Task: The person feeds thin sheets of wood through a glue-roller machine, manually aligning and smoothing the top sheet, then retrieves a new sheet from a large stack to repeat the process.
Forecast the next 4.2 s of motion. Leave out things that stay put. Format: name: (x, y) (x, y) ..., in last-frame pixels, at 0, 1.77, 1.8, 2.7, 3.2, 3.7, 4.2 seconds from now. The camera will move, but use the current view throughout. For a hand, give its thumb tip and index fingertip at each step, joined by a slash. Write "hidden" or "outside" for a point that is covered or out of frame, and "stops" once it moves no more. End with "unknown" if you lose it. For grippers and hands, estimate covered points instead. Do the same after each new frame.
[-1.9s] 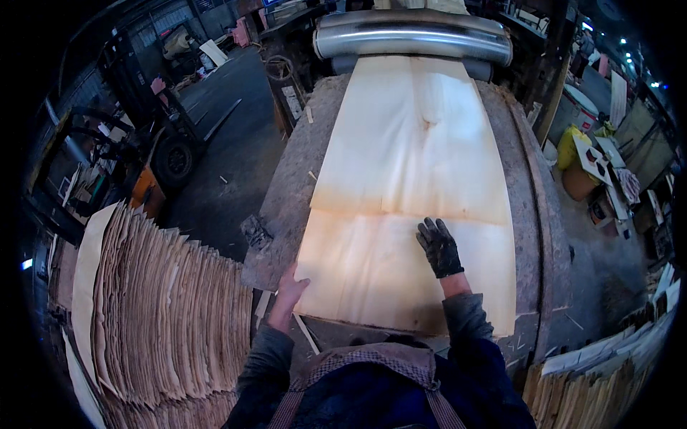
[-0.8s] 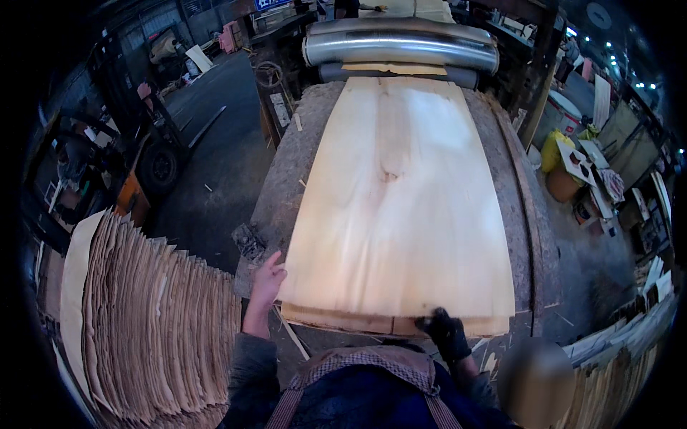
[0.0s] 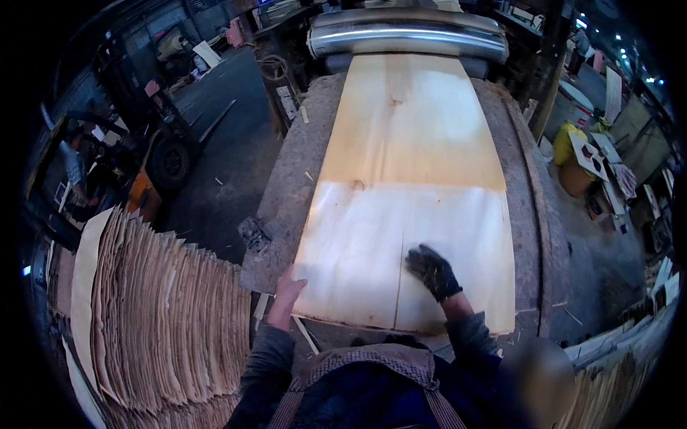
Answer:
thin pale wood veneer sheet: hidden (403, 234) (403, 234) (396, 194) (418, 148) (400, 94) (400, 94)
thin pale wood veneer sheet: hidden hidden hidden hidden (401, 287) (401, 287) (401, 199)
left hand: (306, 281)/(299, 267) (309, 283)/(303, 270) (307, 283)/(304, 271) (278, 278)/(279, 256) (315, 286)/(295, 267) (308, 286)/(302, 271) (292, 280)/(293, 259)
right hand: (429, 253)/(421, 245) (430, 245)/(420, 239) (428, 253)/(418, 246) (428, 332)/(420, 334) (441, 243)/(431, 243) (419, 258)/(407, 252) (414, 330)/(403, 327)

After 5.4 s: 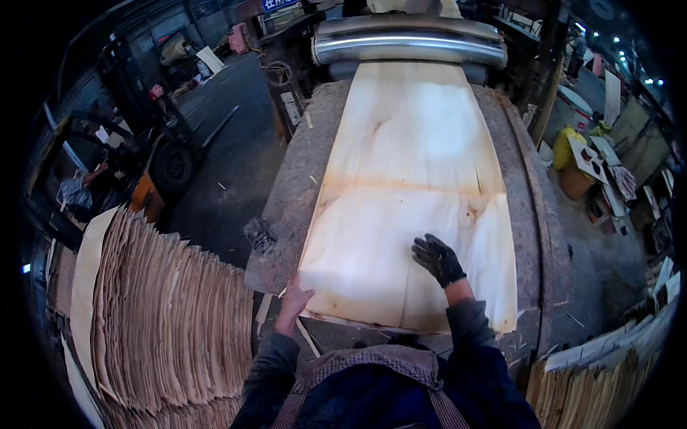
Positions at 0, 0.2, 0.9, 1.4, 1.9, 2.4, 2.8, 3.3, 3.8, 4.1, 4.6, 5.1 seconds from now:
long brown wooden stick: (539, 199) (539, 199) (539, 199) (546, 211) (510, 197) (515, 175) (524, 165) (518, 136) (486, 21) (485, 26) (493, 10) (519, 25)
left hand: (312, 292)/(300, 273) (313, 290)/(304, 273) (348, 325)/(334, 312) (523, 316)/(521, 296) (500, 323)/(492, 317) (514, 345)/(484, 338) (574, 319)/(543, 306) (521, 354)/(487, 357) (534, 135)/(515, 136) (544, 108)/(516, 90) (463, 273)/(441, 264) unknown
right hand: (435, 240)/(426, 236) (471, 287)/(464, 278) (523, 338)/(545, 317) (579, 305)/(570, 289) (530, 300)/(526, 296) (523, 234)/(514, 229) (513, 216)/(507, 215) (531, 270)/(529, 270) (525, 75)/(515, 66) (508, 58)/(500, 56) (528, 34)/(525, 33) (557, 59)/(549, 57)

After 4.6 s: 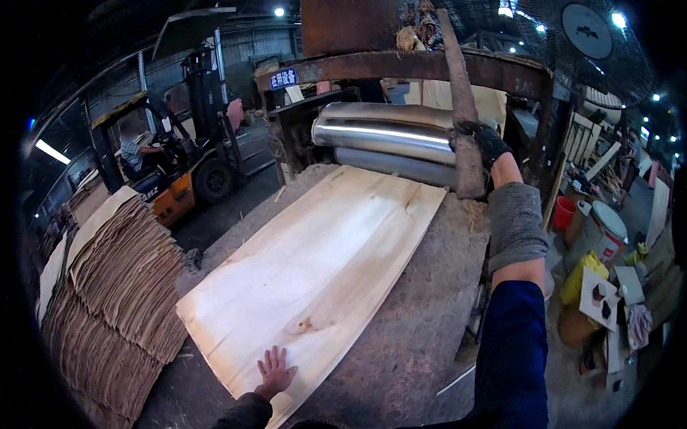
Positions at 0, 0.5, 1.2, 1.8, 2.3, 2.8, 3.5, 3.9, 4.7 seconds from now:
long brown wooden stick: (463, 97) (481, 113) (507, 224) (460, 310) (396, 361) (387, 370) (400, 347) stops
right hand: (465, 124)/(466, 124) (491, 159)/(484, 156) (458, 407)/(457, 400) outside outside outside outside unknown

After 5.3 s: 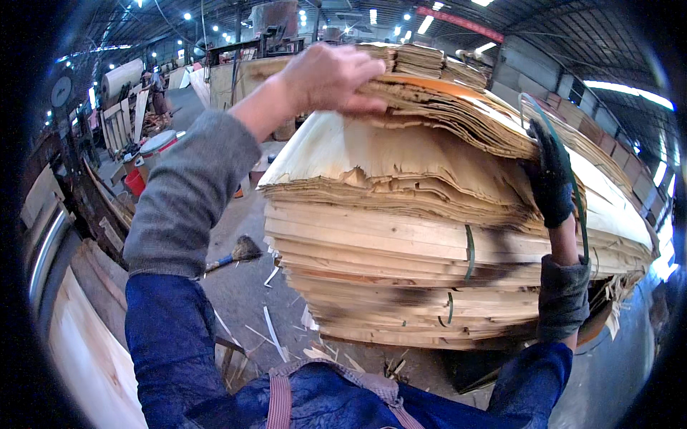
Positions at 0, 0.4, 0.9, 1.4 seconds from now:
bundle of wood veneer sheets: (435, 94) (432, 121) (415, 129) (403, 221)
left hand: (377, 106)/(376, 68) (367, 163)/(380, 127) (347, 170)/(359, 147) (275, 352)/(287, 338)
right hand: (530, 159)/(534, 124) (532, 172)/(529, 142) (517, 190)/(507, 168) (546, 357)/(552, 331)

